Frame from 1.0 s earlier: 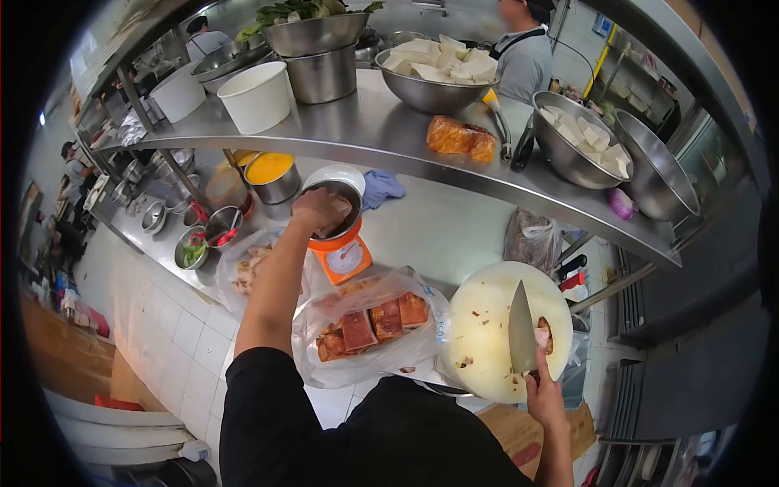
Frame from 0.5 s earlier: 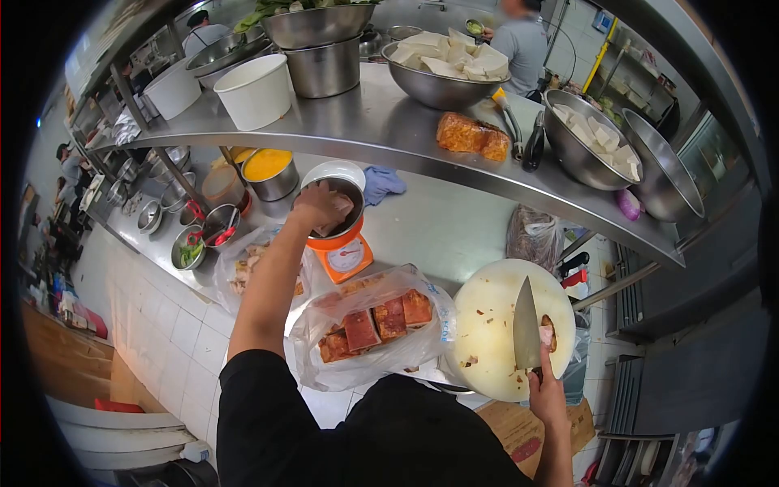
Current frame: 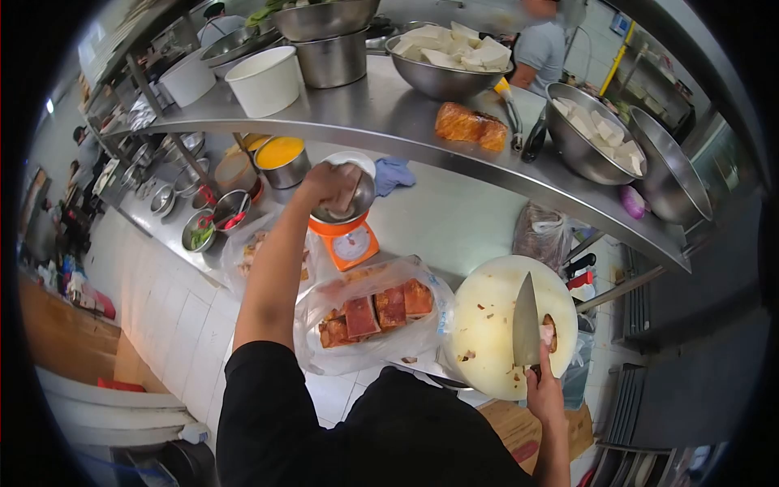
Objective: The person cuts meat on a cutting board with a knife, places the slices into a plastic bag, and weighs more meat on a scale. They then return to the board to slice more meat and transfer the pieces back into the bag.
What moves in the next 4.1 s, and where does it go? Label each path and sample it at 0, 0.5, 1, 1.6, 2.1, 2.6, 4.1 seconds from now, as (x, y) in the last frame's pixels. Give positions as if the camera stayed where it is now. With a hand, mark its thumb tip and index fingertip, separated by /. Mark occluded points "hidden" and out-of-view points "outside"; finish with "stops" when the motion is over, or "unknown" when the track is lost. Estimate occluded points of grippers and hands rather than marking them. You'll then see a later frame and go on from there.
large kitchen knife: (526, 324) (524, 324) (523, 325) (580, 365) (573, 350) (514, 314) (525, 370)
block of cured pork belly: (342, 190) (376, 343) (332, 314) (335, 321) stops
bunch of pork slices: (548, 332) (548, 332) (548, 332) (548, 332) (556, 339) (513, 295) hidden
left hand: (354, 181)/(337, 167) (372, 335)/(385, 322) (321, 303)/(323, 304) (519, 380)/(520, 344) (557, 356)/(562, 310) (526, 305)/(510, 272) (459, 292)/(457, 237)
right hand: (531, 371)/(545, 338) (534, 369)/(546, 335) (536, 368)/(545, 334) (592, 399)/(596, 374) (580, 383)/(585, 357) (520, 355)/(525, 314) (551, 400)/(552, 371)

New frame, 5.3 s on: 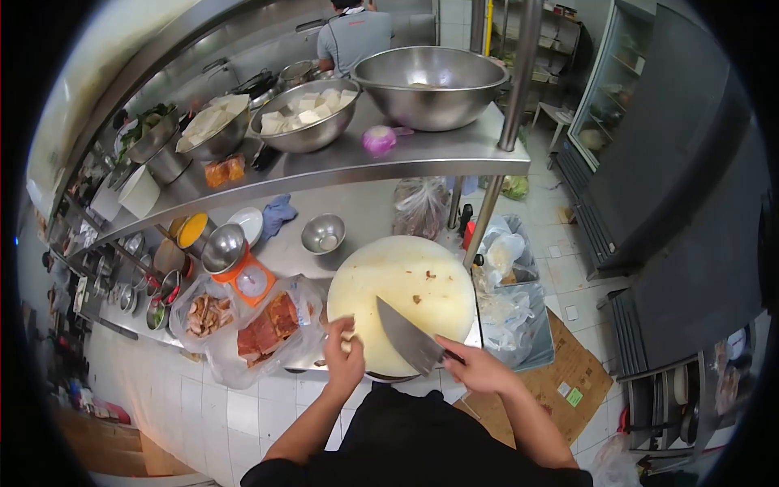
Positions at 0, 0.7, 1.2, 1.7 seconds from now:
large kitchen knife: (410, 338) (407, 311) (532, 338) (410, 289)
left hand: (355, 337)/(349, 315) (326, 367)/(324, 362) (463, 302)/(462, 293) (349, 338)/(348, 313)
right hand: (445, 361)/(436, 335) (438, 329)/(436, 311) (541, 380)/(548, 353) (434, 333)/(430, 310)

